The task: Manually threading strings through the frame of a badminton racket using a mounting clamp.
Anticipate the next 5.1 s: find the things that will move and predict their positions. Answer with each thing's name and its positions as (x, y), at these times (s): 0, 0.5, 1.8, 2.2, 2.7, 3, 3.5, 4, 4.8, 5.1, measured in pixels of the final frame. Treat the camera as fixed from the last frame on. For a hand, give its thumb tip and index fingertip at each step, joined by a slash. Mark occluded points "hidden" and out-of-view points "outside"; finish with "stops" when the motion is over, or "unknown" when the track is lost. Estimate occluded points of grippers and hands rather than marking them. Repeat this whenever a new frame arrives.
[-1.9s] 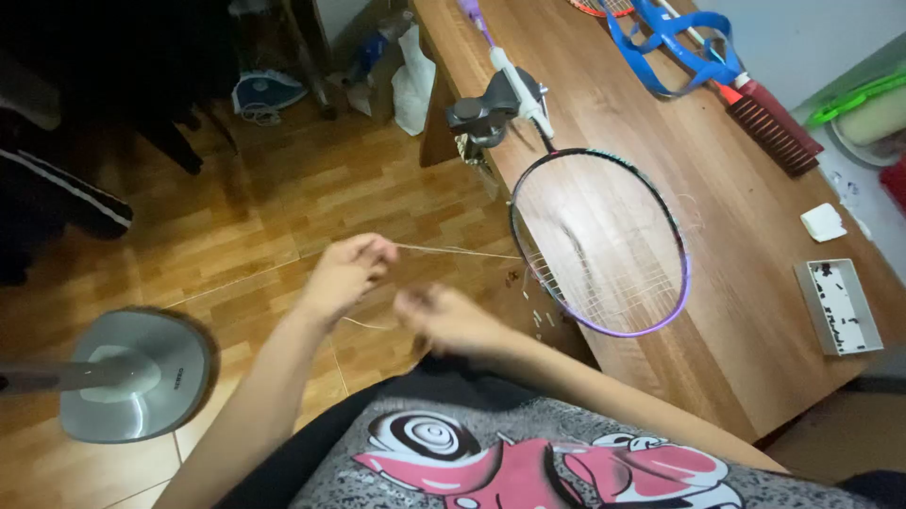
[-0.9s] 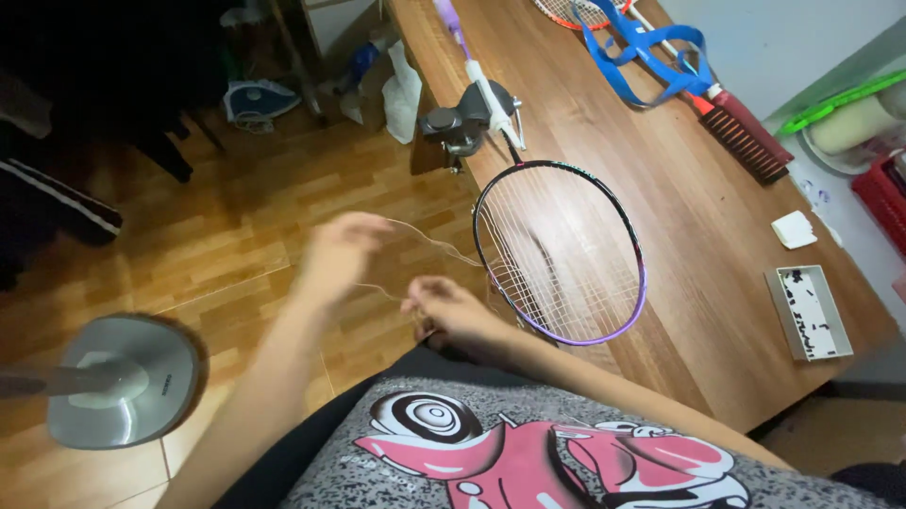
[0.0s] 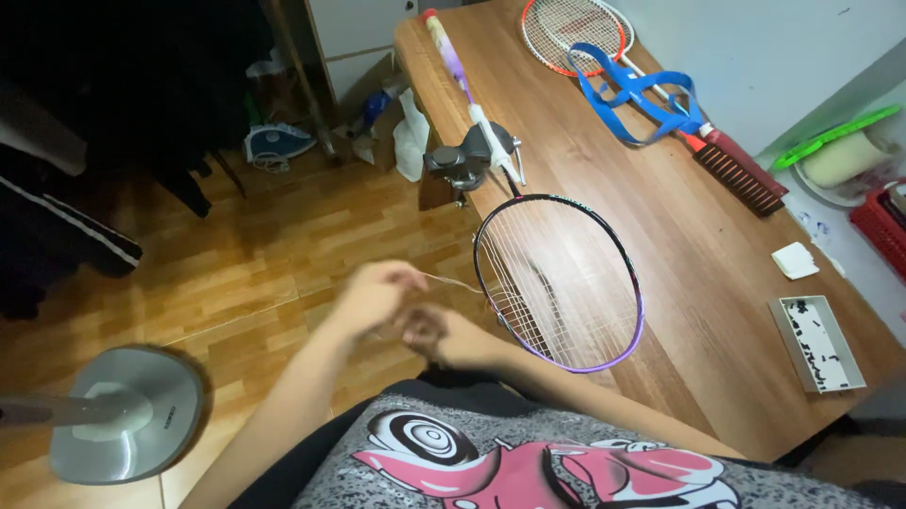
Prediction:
thin white racket string: (436, 279) (470, 299) (558, 282) (568, 285) (615, 264) (728, 250) (764, 256) (766, 168) (775, 193) (679, 191)
left hand: (410, 282)/(422, 286) (348, 272)/(323, 261) (460, 309)/(447, 282) (496, 317)/(502, 327) (462, 297)/(459, 297) (572, 213)/(576, 200) (686, 197)/(670, 207) (780, 171)/(749, 139) (681, 219)/(687, 166) (689, 166)/(698, 182)
right hand: (406, 342)/(397, 331) (451, 333)/(449, 331) (608, 241)/(613, 220) (627, 249)/(635, 247) (661, 228)/(649, 248) (795, 241)/(779, 249) (878, 285)/(845, 301) (760, 180)/(764, 173) (900, 169)/(872, 175) (709, 209)/(705, 191)

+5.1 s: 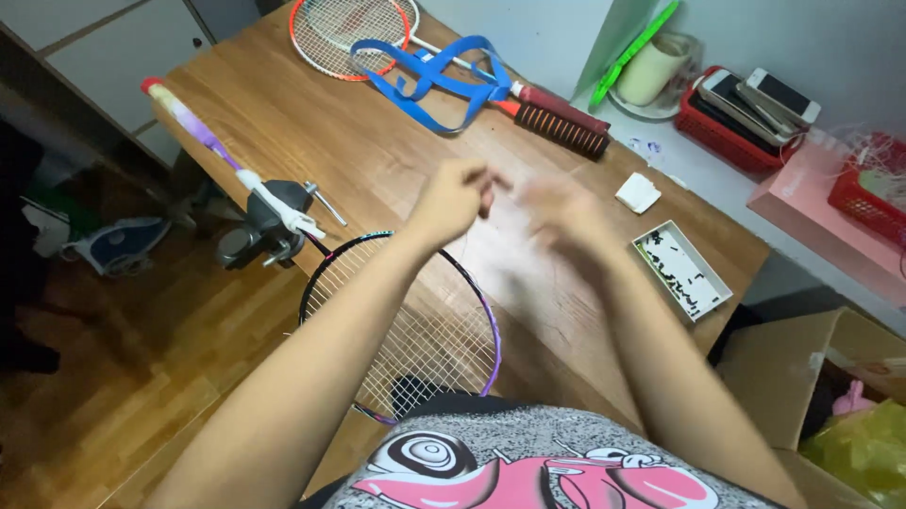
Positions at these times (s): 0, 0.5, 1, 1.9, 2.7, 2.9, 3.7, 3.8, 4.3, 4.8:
thin white racket string: (495, 205) (611, 182) (482, 245) (507, 250) (539, 166) (492, 212) (518, 192) (543, 172) (465, 189) (566, 174)
left hand: (494, 178)/(509, 190) (497, 254)/(491, 270) (480, 218)/(480, 234) (474, 247)/(471, 249) (485, 230)/(486, 231) (451, 144)/(466, 148) (485, 225)/(487, 225) (479, 229)/(480, 233) (482, 119)/(492, 129) (349, 286)/(344, 273)
right hand: (534, 210)/(528, 187) (712, 117)/(708, 108) (483, 256)/(474, 263) (535, 203)/(521, 196) (617, 95)/(617, 102) (525, 169)/(514, 160) (583, 109)/(570, 112) (662, 91)/(654, 87) (478, 201)/(464, 215) (718, 88)/(707, 92)

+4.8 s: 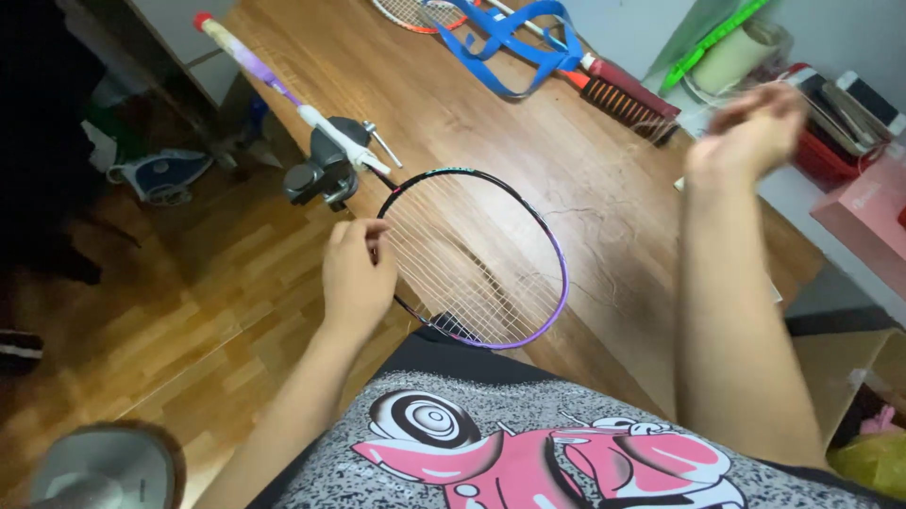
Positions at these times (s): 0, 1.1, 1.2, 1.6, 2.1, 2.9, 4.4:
thin white racket string: (616, 163) (572, 161) (600, 187) (542, 236) (409, 312) (395, 324) (275, 406)
left hand: (392, 242)/(388, 229) (401, 329)/(412, 335) (399, 330)/(410, 334) (414, 318)/(412, 335) (410, 314)/(410, 324) (389, 350)/(386, 343) (166, 437)/(165, 430)
right hand: (792, 91)/(780, 93) (646, 127)/(636, 133) (682, 135)/(679, 135) (533, 224)/(557, 196) (418, 314)/(414, 308) (408, 320)/(406, 316) (331, 348)/(313, 358)

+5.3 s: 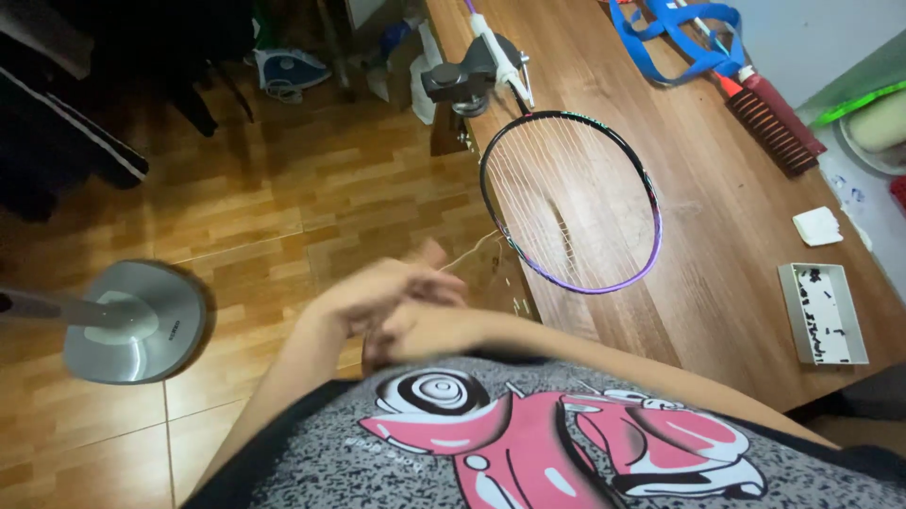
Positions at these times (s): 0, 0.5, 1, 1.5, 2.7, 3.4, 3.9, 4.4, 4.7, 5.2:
thin white racket string: (464, 254) (357, 247) (438, 215) (455, 262) (347, 216) (363, 237) (455, 258) (456, 267) (408, 292) (568, 240)
left hand: (433, 270)/(455, 287) (240, 247)/(256, 245) (388, 227)/(399, 209) (422, 253)/(433, 249) (238, 213)/(238, 209) (274, 254)/(283, 240) (431, 276)/(440, 278) (387, 247)/(385, 269) (403, 223)/(405, 229) (427, 250)/(406, 221)
right hand: (385, 355)/(370, 368) (475, 227)/(458, 221) (410, 303)/(406, 284) (393, 309)/(401, 333) (450, 227)/(423, 231) (456, 223)/(434, 217) (392, 344)/(407, 352) (427, 335)/(417, 331) (416, 342)/(410, 328) (630, 216)/(641, 217)

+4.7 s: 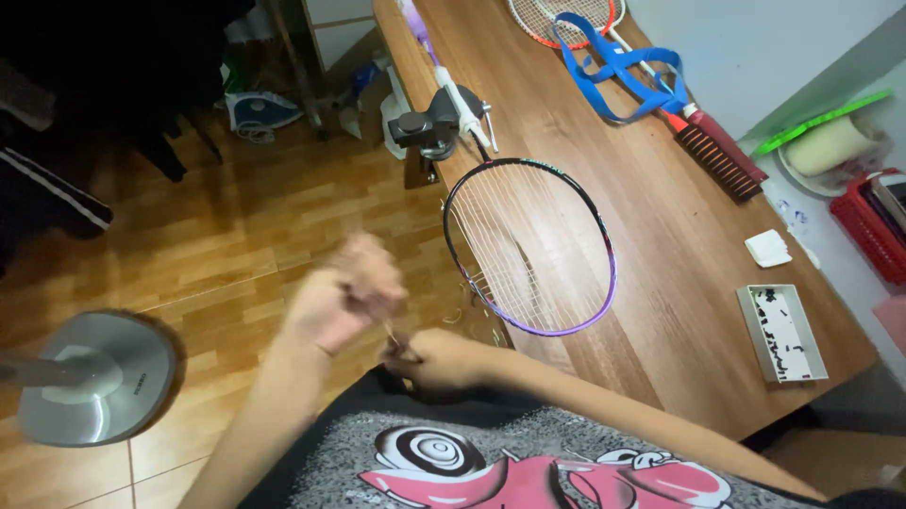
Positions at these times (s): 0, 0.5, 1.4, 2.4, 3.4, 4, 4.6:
thin white racket string: (389, 328) (545, 271) (662, 235) (619, 277) (767, 254) (696, 266) (642, 243)
left hand: (383, 261)/(386, 266) (408, 286)/(387, 257) (534, 228)/(545, 209) (615, 238)/(612, 257) (674, 229)/(674, 242) (655, 253)/(670, 258) (636, 259)/(643, 267)
right hand: (398, 378)/(392, 363) (602, 248)/(612, 248) (734, 217)/(718, 229) (635, 249)/(635, 300) (883, 282)/(851, 282) (722, 247)/(726, 236) (636, 217)/(642, 218)

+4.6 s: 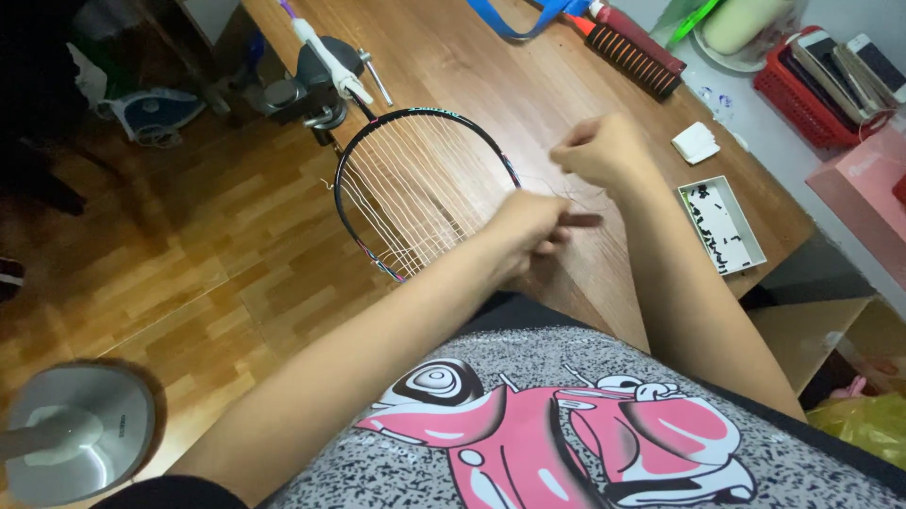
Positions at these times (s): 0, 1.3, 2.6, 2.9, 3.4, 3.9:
thin white racket string: (566, 184) (525, 136) (532, 120) (595, 143) (535, 112) (544, 152)
left hand: (563, 203)/(572, 210) (541, 50)/(548, 64) (559, 22)/(562, 35) (557, 180)/(546, 188) (548, 14)/(554, 19) (541, 127)/(555, 134)
right hand: (554, 157)/(562, 157) (550, 136)/(538, 136) (540, 144)/(522, 136) (693, 52)/(673, 62) (560, 122)/(559, 113) (554, 158)/(547, 162)

